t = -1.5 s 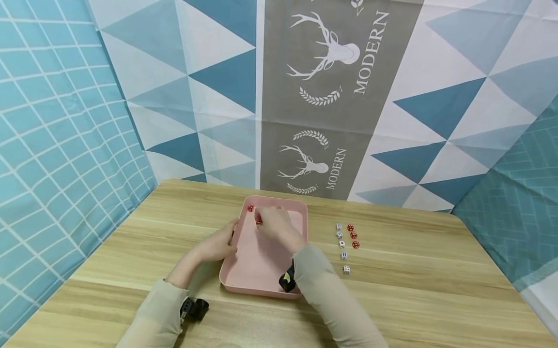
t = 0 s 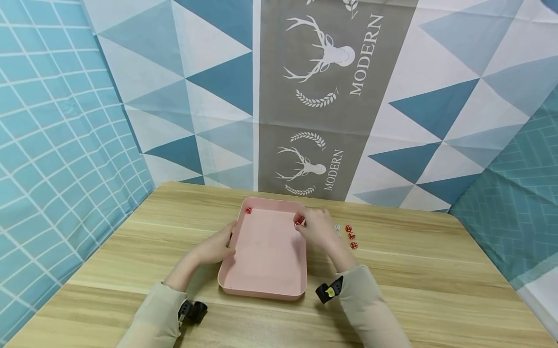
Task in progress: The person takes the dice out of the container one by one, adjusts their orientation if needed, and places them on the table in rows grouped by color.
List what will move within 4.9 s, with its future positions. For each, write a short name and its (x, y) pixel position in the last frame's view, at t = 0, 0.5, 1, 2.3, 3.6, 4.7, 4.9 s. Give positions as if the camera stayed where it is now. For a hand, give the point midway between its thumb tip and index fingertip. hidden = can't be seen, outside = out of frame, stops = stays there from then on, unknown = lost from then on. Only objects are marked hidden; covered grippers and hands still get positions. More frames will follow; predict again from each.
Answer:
red die: (298, 221) (313, 227) (324, 233) (358, 242) (356, 257) stops
right hand: (290, 226) (305, 231) (318, 236) (353, 252) (351, 250) (284, 207) (274, 209)

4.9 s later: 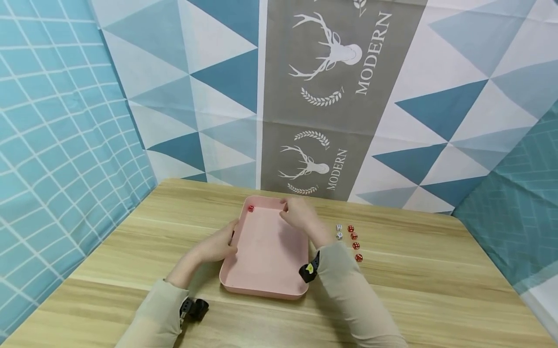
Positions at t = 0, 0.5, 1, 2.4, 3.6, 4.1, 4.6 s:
red die: (250, 208) (250, 208) (251, 208) (259, 219) (276, 212) (291, 215) (299, 220)
right hand: (277, 208) (257, 212) (245, 217) (254, 224) (267, 217) (281, 221) (290, 225)

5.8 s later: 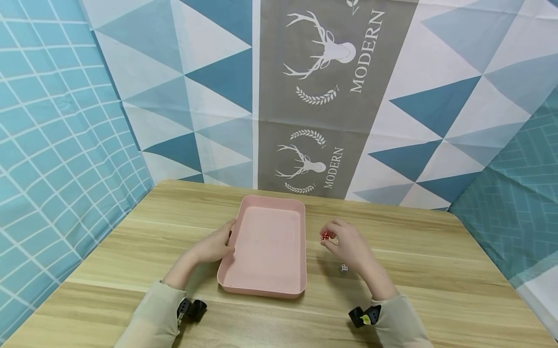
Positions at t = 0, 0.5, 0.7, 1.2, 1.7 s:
red die: (325, 236) (340, 242) (346, 244) (361, 252) (363, 260)
right hand: (316, 241) (332, 247) (338, 250) (352, 257) (356, 266)

